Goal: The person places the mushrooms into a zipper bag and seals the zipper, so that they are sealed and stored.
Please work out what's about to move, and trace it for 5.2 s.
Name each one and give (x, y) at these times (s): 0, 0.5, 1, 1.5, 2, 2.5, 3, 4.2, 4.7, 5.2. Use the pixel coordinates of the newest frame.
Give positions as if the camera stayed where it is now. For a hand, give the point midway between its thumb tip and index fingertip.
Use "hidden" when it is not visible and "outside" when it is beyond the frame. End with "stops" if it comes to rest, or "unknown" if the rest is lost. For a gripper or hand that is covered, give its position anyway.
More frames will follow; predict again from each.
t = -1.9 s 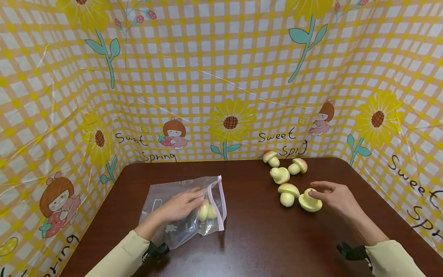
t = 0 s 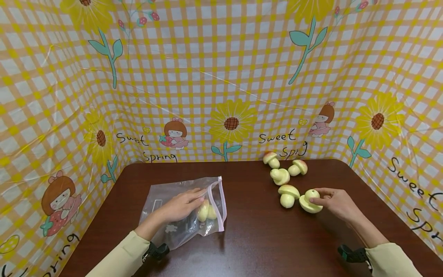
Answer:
yellow toy mushroom with reddish cap: (311, 201) (314, 197) (312, 188) (301, 181) (289, 179) (277, 181) (264, 183) (238, 195) (230, 201) (225, 203)
right hand: (320, 193) (324, 189) (321, 181) (310, 175) (297, 173) (286, 175) (273, 178) (247, 188) (239, 195) (233, 197)

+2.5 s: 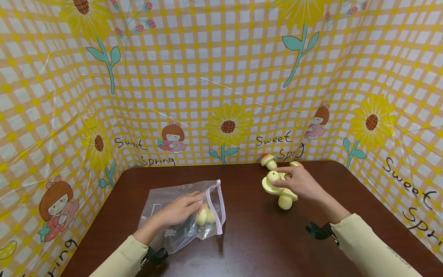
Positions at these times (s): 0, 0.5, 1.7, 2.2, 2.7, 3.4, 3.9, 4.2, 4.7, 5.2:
yellow toy mushroom with reddish cap: (273, 182) (261, 185) (235, 197) (227, 203) (222, 206) (216, 206) (215, 209) (212, 210) (211, 209) (205, 208)
right hand: (283, 176) (270, 179) (245, 190) (237, 197) (231, 199) (226, 199) (226, 203) (226, 204) (230, 206) (223, 210)

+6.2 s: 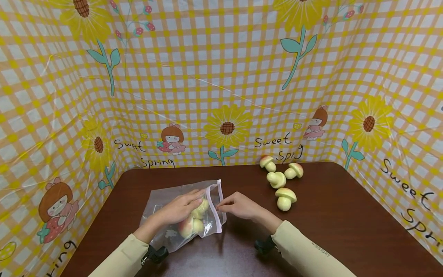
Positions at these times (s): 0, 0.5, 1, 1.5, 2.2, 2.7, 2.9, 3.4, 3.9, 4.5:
right hand: (229, 207) (248, 201) (264, 196) (276, 197) (295, 200) (301, 203) (303, 204) (301, 206) stops

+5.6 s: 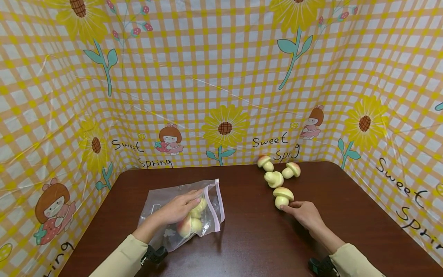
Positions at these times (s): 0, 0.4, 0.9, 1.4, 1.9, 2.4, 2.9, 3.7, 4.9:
yellow toy mushroom with reddish cap: (282, 198) (282, 198) (282, 197) (283, 198) (281, 200) (275, 200) (264, 197) (246, 195) (221, 199)
right hand: (294, 205) (294, 204) (292, 203) (293, 205) (293, 207) (287, 207) (278, 203) (263, 202) (241, 205)

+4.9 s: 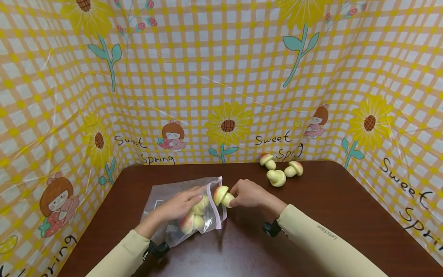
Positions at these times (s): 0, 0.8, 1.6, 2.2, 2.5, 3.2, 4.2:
yellow toy mushroom with reddish cap: (224, 197) (216, 200) (206, 200) (203, 208) stops
right hand: (244, 203) (235, 205) (223, 201) (223, 201) (230, 199) (249, 187) (268, 176)

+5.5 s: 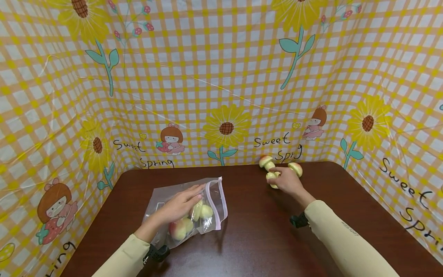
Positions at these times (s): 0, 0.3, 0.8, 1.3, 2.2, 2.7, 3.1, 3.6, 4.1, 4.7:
yellow toy mushroom with reddish cap: (273, 179) (272, 179) (272, 179) (273, 180) (269, 183) (263, 183) (257, 183) (250, 184) (242, 185) (229, 189)
right hand: (280, 174) (280, 174) (281, 174) (282, 174) (278, 175) (271, 177) (265, 177) (260, 176) (253, 176) (240, 179)

